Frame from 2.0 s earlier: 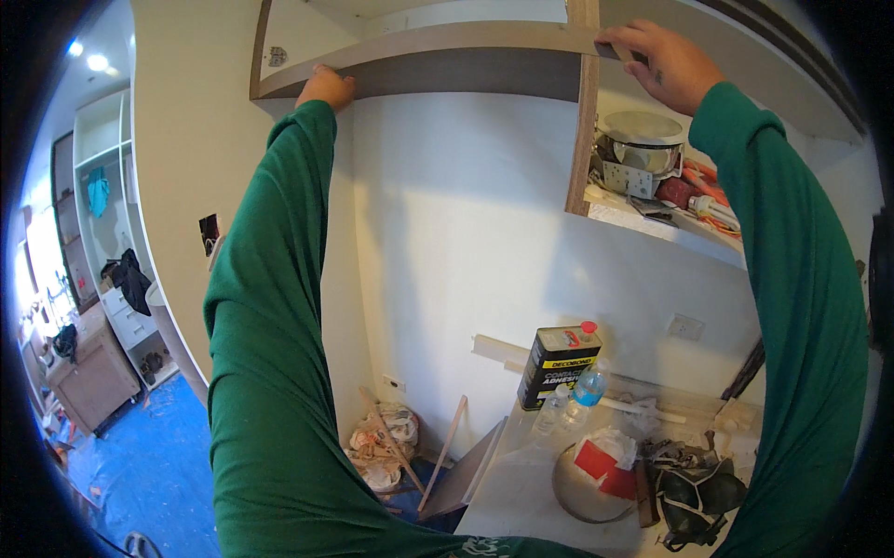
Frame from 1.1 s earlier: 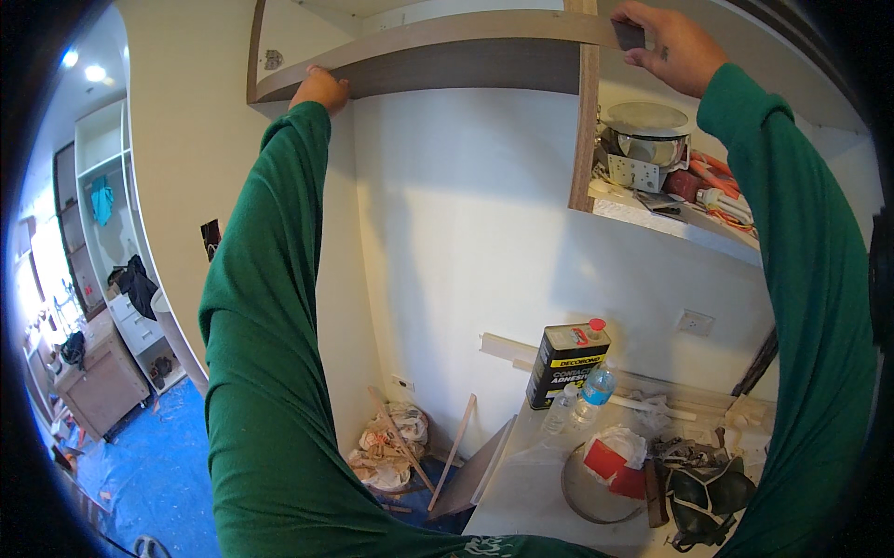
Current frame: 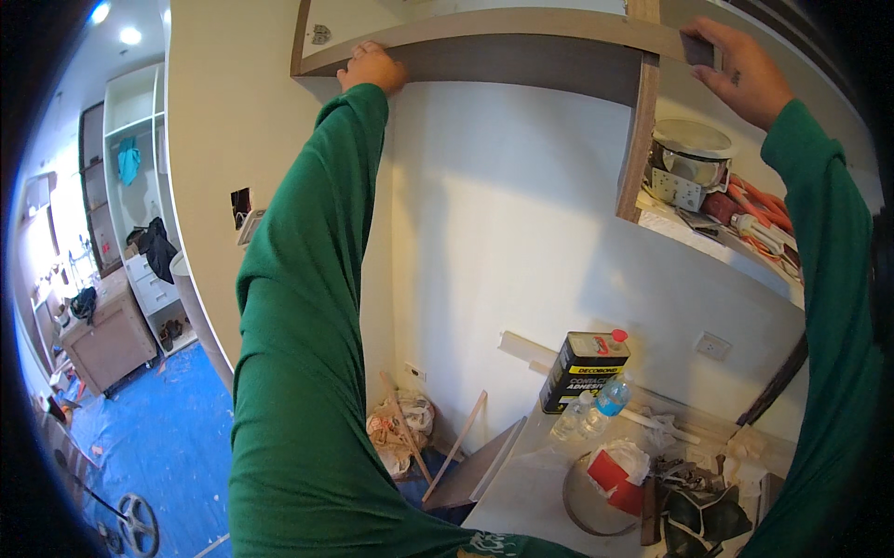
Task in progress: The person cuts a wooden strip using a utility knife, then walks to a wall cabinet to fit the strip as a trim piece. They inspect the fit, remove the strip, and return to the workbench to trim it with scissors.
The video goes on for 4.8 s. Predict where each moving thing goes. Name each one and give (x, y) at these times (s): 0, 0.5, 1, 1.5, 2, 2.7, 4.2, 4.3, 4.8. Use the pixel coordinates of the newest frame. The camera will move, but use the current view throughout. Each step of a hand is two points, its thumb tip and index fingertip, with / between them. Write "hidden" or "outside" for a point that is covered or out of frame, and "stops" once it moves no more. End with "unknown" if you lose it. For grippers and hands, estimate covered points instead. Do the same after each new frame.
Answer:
thin brown wood-grain trim strip: (496, 21) (502, 21) (506, 19) (511, 19) (516, 20) (516, 22) (505, 22) stops
left hand: (398, 63)/(367, 48) (397, 63)/(370, 49) (396, 61)/(373, 45) (397, 41)/(369, 43) (417, 29)/(376, 52) (426, 32)/(381, 49) (429, 33)/(389, 46) (427, 32)/(387, 49) (412, 31)/(390, 34)
right hand: (707, 68)/(692, 30) (706, 75)/(697, 41) (701, 79)/(698, 55) (698, 80)/(698, 60) (696, 80)/(695, 56) (697, 84)/(693, 34) outside/(694, 544) outside/(705, 549) outside/(715, 536)

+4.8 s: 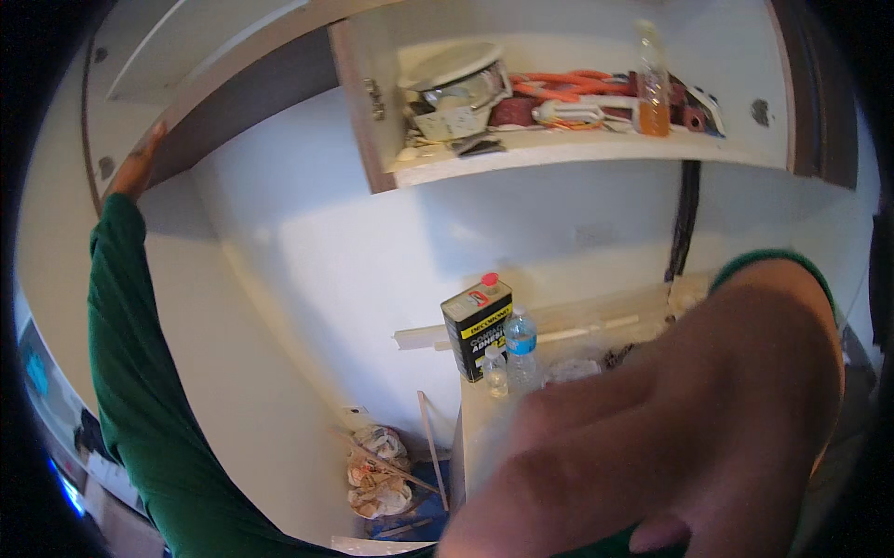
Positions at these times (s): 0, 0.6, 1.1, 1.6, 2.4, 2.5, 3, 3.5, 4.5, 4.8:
thin brown wood-grain trim strip: (244, 53) (250, 46) (253, 59) (212, 83) (194, 97) (193, 98) (195, 96) (198, 96) (230, 67) (233, 58)
left hand: (167, 120)/(158, 129) (165, 122)/(159, 136) (174, 120)/(158, 142) (156, 128)/(141, 148) (139, 145)/(128, 168) (140, 146)/(128, 168) (142, 145)/(130, 170) (144, 146)/(131, 166) (138, 154)/(123, 172) (138, 153)/(124, 169)
right hand: (660, 551)/(613, 522) (578, 162)/(574, 157) (473, 34)/(453, 12) (369, 25)/(330, 6) (376, 1)/outside outside outside (366, 3)/outside outside outside

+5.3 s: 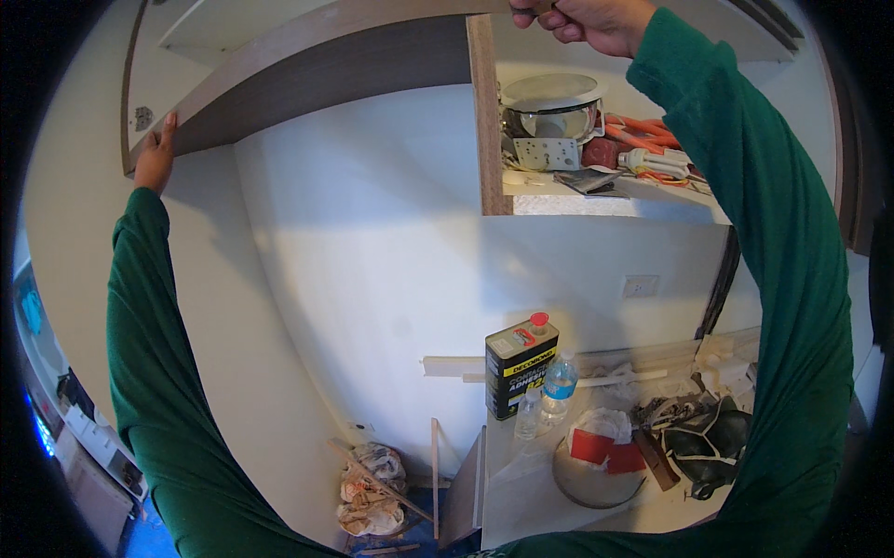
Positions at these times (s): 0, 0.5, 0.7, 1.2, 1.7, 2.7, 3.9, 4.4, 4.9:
thin brown wood-grain trim strip: (307, 29) (306, 29) (308, 35) (321, 10) (406, 165) (592, 531) outside hidden hidden
left hand: (171, 116)/(151, 133) (170, 118)/(155, 129) (172, 120)/(154, 134) (171, 115)/(158, 122) (243, 371)/(241, 302) (597, 536)/(601, 531) unknown

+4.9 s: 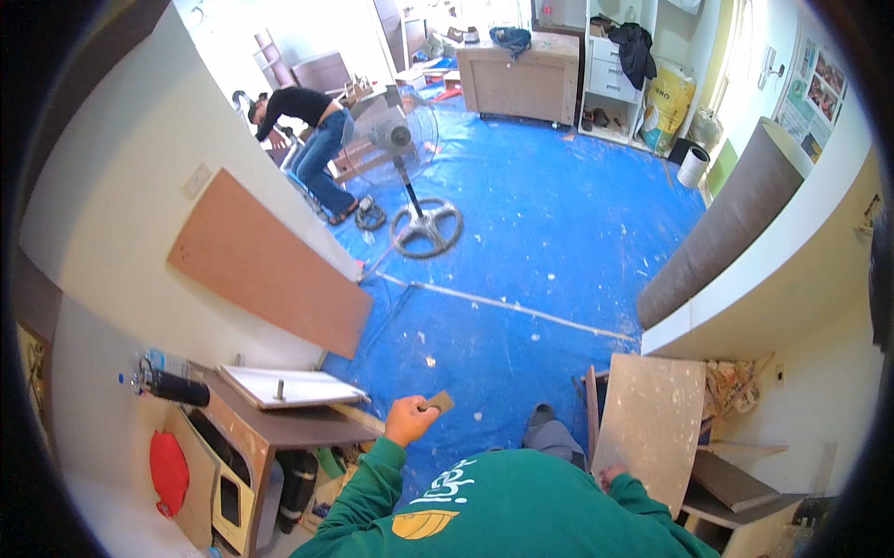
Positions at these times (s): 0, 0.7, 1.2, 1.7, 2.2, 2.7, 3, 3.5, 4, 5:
thin brown wood-grain trim strip: (439, 403) (444, 318) (463, 207) (466, 183) (469, 165) (452, 126) (435, 118) (413, 117) (385, 119) (281, 146)
left hand: (436, 409)/(427, 413) (445, 319)/(435, 329) (462, 205)/(454, 214) (469, 175)/(463, 186) (470, 161)/(465, 173) (453, 122)/(451, 133) (436, 114)/(436, 124) (415, 113)/(417, 123) (387, 116)/(390, 122) (285, 145)/(288, 145)
right hand: (600, 476)/(604, 471) (635, 282)/(635, 288) (615, 262)/(617, 266) (604, 193)/(607, 197) (555, 127)/(560, 129) (504, 104)/(507, 106) (491, 96)/(494, 97) (449, 92)/(450, 93) (410, 101)/(413, 102) (331, 126)/(335, 131)

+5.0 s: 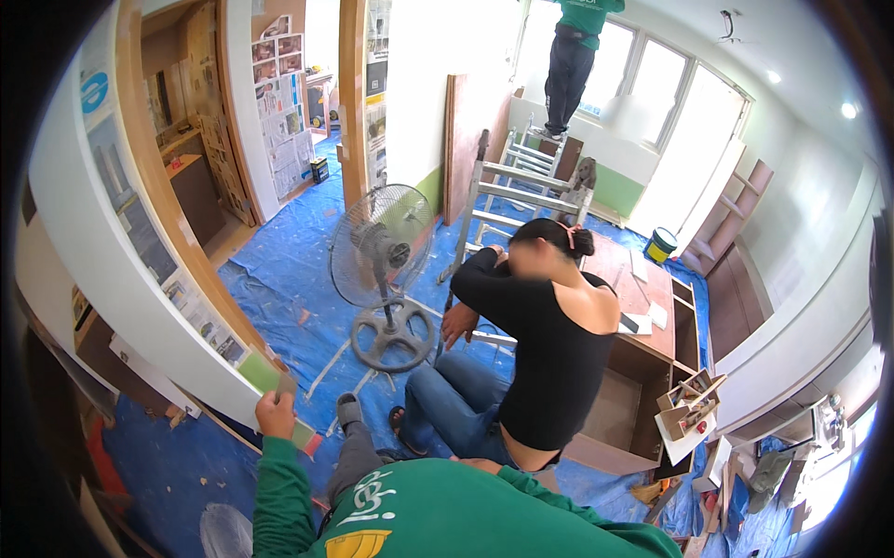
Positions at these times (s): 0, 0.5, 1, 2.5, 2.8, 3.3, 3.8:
thin brown wood-grain trim strip: (286, 385) (278, 241) (267, 210) (289, 203) (281, 193) (269, 187) (263, 162)
left hand: (285, 395)/(288, 402) (274, 241)/(275, 247) (263, 215)/(264, 220) (286, 205)/(286, 209) (277, 195)/(278, 199) (267, 189)/(266, 192) (261, 163)/(261, 165)
right hand: (452, 467)/(445, 472) (368, 360)/(362, 379) (349, 309)/(346, 328) (327, 218)/(321, 234) (324, 212)/(318, 227) (314, 194)/(315, 202) (329, 194)/(331, 201)

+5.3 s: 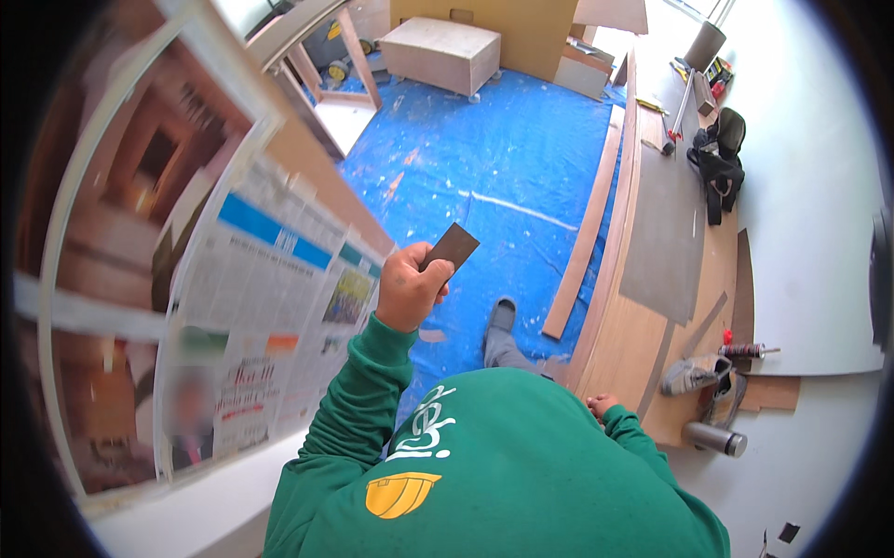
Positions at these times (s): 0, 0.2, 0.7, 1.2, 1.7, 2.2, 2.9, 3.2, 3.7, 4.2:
thin brown wood-grain trim strip: (450, 250) (469, 157) (475, 86) (517, 40) (551, 35) (575, 34) (578, 30) (581, 34) (594, 35) (596, 38)
red-handled scissors: (673, 135) (673, 135) (673, 135) (673, 135) (676, 136) (673, 133) (673, 121) (672, 116) (683, 75) (664, 59)
left hand: (446, 261)/(446, 269) (462, 167)/(462, 175) (484, 67)/(484, 72) (526, 30)/(524, 33) (553, 25)/(552, 26) (577, 30)/(577, 31) (579, 28)/(579, 29) (580, 33)/(580, 34) (595, 33)/(594, 33) (599, 35)/(599, 36)
right hand: (587, 399)/(589, 404) (591, 349)/(594, 357) (598, 248)/(598, 257) (609, 185)/(608, 189) (664, 143)/(670, 150) (675, 147)/(679, 150) (659, 147)/(661, 145) (667, 130)/(669, 128) (674, 90)/(674, 85) (656, 73)/(652, 79)

